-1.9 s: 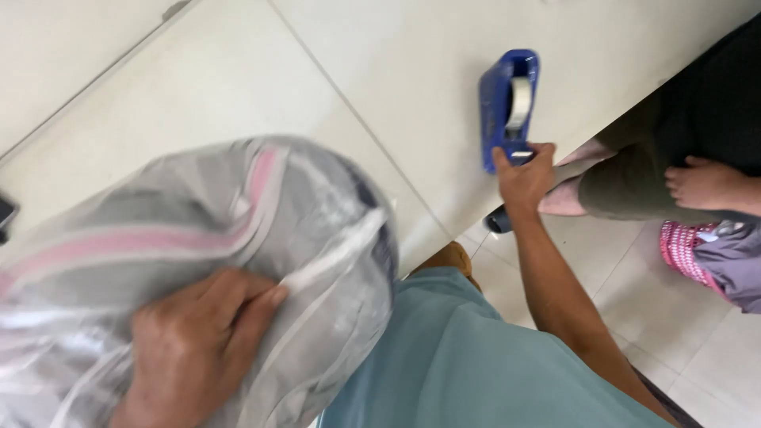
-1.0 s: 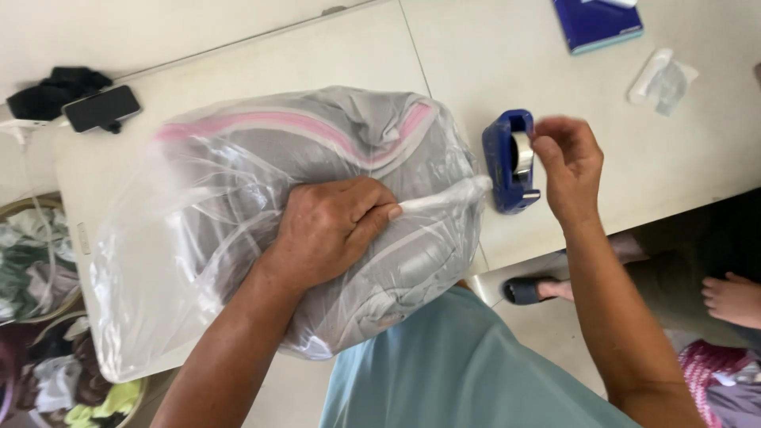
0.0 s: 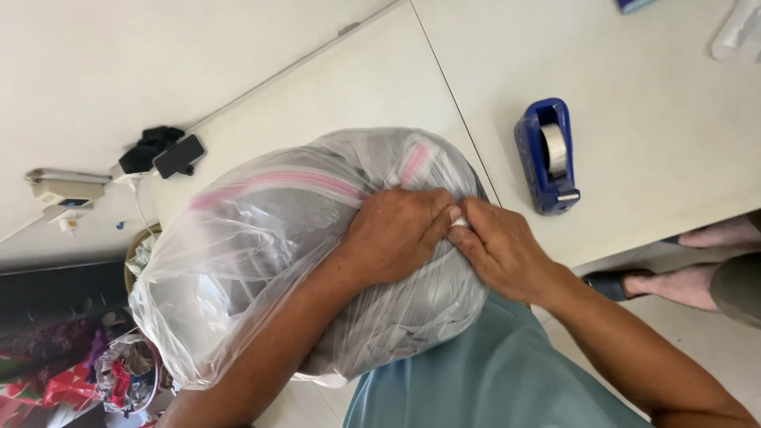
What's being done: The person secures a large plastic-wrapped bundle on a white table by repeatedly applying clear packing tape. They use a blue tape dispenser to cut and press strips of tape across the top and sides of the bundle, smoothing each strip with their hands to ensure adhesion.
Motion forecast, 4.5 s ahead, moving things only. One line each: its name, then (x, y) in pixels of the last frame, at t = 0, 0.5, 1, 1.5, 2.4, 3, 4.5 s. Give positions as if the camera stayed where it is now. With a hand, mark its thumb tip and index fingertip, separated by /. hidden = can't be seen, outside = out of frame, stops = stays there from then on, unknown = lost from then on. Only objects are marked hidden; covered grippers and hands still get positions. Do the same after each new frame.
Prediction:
plastic-wrapped gray bundle with pink zipper: (333, 250) (338, 251) (338, 244) (325, 242) (320, 241) (310, 244) (325, 249)
strip of clear tape: hidden hidden hidden hidden hidden (591, 214) (432, 219)
left hand: (453, 206)/(433, 226) (424, 234)/(410, 242) (432, 251)/(426, 222) (418, 225)/(403, 235) (418, 222)/(404, 230) (416, 222)/(404, 229) (397, 218)/(387, 231)
right hand: (456, 232)/(455, 229) (466, 214)/(464, 221) (456, 217)/(471, 240) (526, 159)/(520, 161) (561, 176)/(567, 185) (600, 216)/(597, 213) (448, 228)/(427, 209)

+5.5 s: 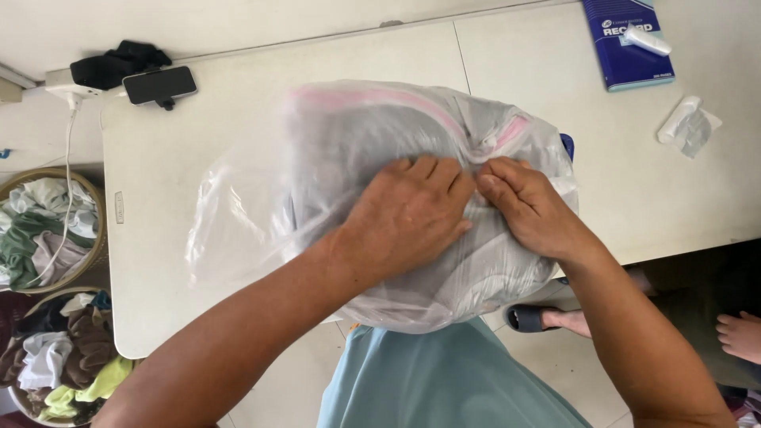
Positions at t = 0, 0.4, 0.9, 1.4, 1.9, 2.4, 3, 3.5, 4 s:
plastic-wrapped gray bundle with pink zipper: (416, 204) (422, 203) (416, 199) (415, 196) (418, 200) (410, 199) (418, 203) (407, 200) (402, 194)
left hand: (469, 217)/(449, 196) (471, 159)/(455, 192) (467, 194)/(455, 199) (468, 173)/(442, 193) (466, 188)/(454, 200) (471, 168)/(444, 190) (445, 182)/(439, 205) (462, 180)/(439, 188) (453, 182)/(428, 188)
right hand: (483, 177)/(479, 197) (479, 203)/(476, 188) (486, 181)/(491, 204) (480, 205)/(480, 195) (486, 183)/(494, 206) (471, 207)/(475, 200) (478, 191)/(488, 205) (517, 167)/(499, 171) (588, 204)/(582, 206)

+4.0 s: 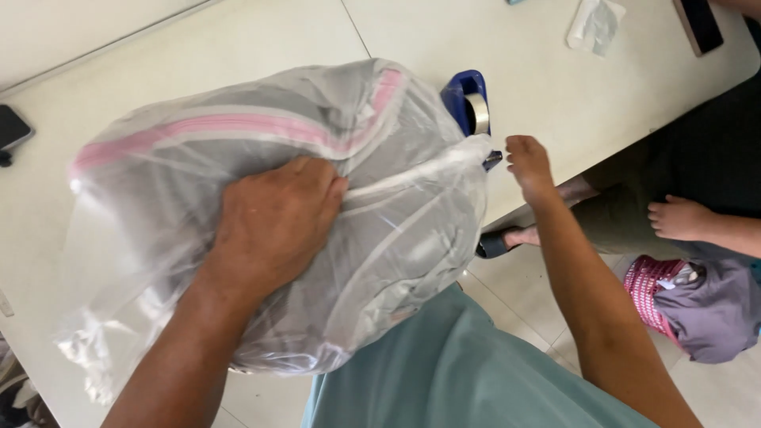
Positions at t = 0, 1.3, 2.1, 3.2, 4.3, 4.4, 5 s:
plastic-wrapped gray bundle with pink zipper: (285, 214) (298, 218) (289, 221) (300, 236) (308, 238) (309, 238) (313, 223)
strip of clear tape: hidden (490, 154) (373, 188) hidden hidden hidden hidden
left hand: (340, 183)/(315, 197) (337, 173)/(320, 198) (320, 185)/(318, 205) (225, 246)/(243, 261) (268, 225)/(259, 238) (268, 213)/(263, 240) (278, 225)/(281, 245)
right hand: (510, 140)/(507, 142) (506, 117)/(504, 116) (377, 184)/(385, 181) (304, 243)/(311, 230) (323, 231)/(314, 212) (315, 230)/(322, 222) (323, 185)/(352, 210)

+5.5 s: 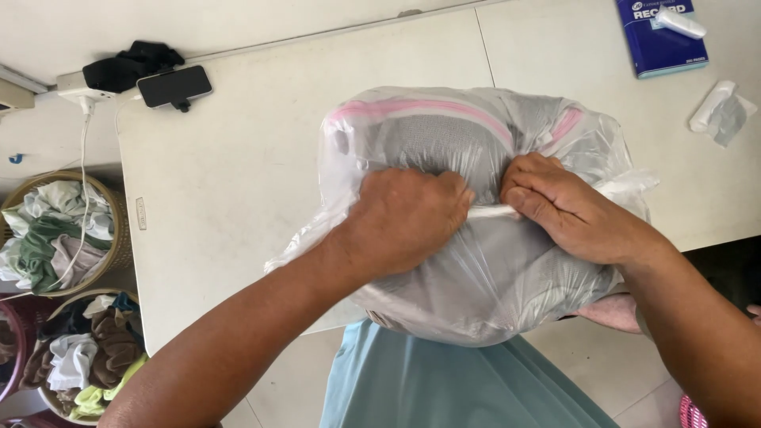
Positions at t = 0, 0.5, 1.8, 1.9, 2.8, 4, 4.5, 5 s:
plastic-wrapped gray bundle with pink zipper: (476, 212) (478, 214) (461, 207) (464, 209) (478, 217) (466, 205) (479, 217) (447, 219)
strip of clear tape: hidden hidden hidden hidden hidden hidden (640, 243) (509, 242)
left hand: (470, 194)/(436, 205) (480, 206)/(455, 222) (468, 200)/(442, 215) (473, 198)/(447, 216) (474, 219)/(446, 235) (459, 217)/(433, 237) (472, 214)/(447, 228) (475, 219)/(447, 226)
right hand: (512, 194)/(512, 219) (507, 191)/(520, 219) (492, 210)/(493, 203) (485, 226)/(487, 217) (578, 200)/(555, 144) (615, 217)/(613, 221) (650, 241)/(650, 238) (519, 239)/(516, 228)

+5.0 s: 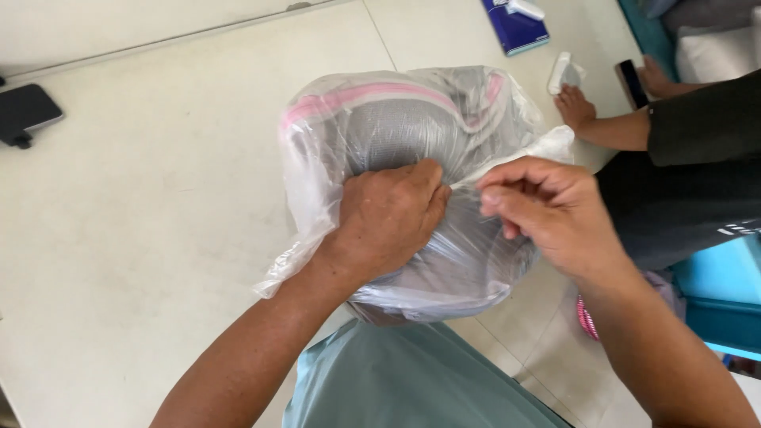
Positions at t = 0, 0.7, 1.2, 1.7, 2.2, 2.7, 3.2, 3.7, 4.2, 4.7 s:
plastic-wrapped gray bundle with pink zipper: (416, 193) (419, 193) (425, 196) (440, 200) (453, 202) (448, 197) (444, 197) (450, 202) (446, 198) (445, 191)
strip of clear tape: (479, 200) (449, 185) hidden hidden hidden hidden hidden hidden hidden hidden
left hand: (443, 186)/(419, 199) (432, 185)/(418, 202) (389, 237)/(355, 206) (382, 221)/(351, 204) (368, 172)/(358, 195) (326, 225)/(279, 191) (250, 157)/(191, 107) (385, 176)/(349, 199) (349, 188)/(356, 218) (377, 153)/(350, 187)
right hand: (488, 194)/(481, 185) (449, 191)/(473, 166) (456, 205)/(441, 176) (400, 206)/(405, 200) (406, 193)/(406, 174) (412, 189)/(412, 175) (405, 192)/(402, 181) (412, 178)/(395, 186) (398, 160)/(411, 171) (414, 187)/(406, 186)

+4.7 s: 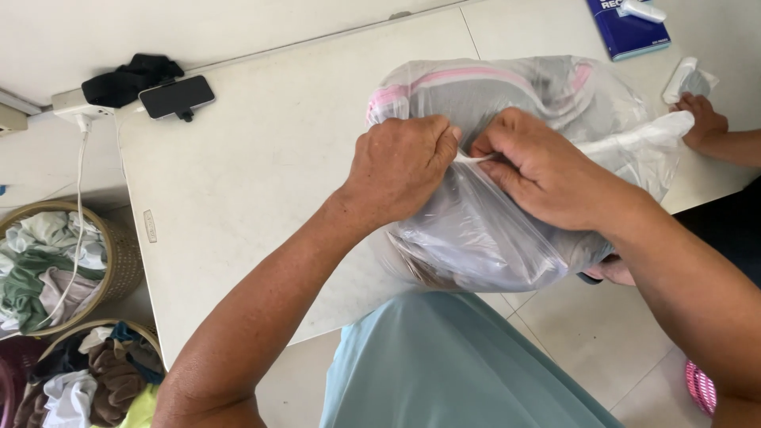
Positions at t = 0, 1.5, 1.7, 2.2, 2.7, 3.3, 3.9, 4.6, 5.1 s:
left hand: (453, 132)/(425, 161) (474, 160)/(451, 177) (468, 173)/(440, 180) (481, 160)/(457, 168) (467, 152)/(447, 176) (498, 151)/(466, 174) (463, 147)/(471, 151) (480, 167)/(463, 182) (473, 171)/(451, 184)
right hand: (483, 165)/(476, 165) (481, 197)/(474, 173) (471, 190)/(475, 189) (499, 164)/(489, 140) (497, 166)/(495, 168) (516, 138)/(500, 142) (498, 152)/(508, 172) (496, 197)/(488, 174) (501, 142)/(478, 94)

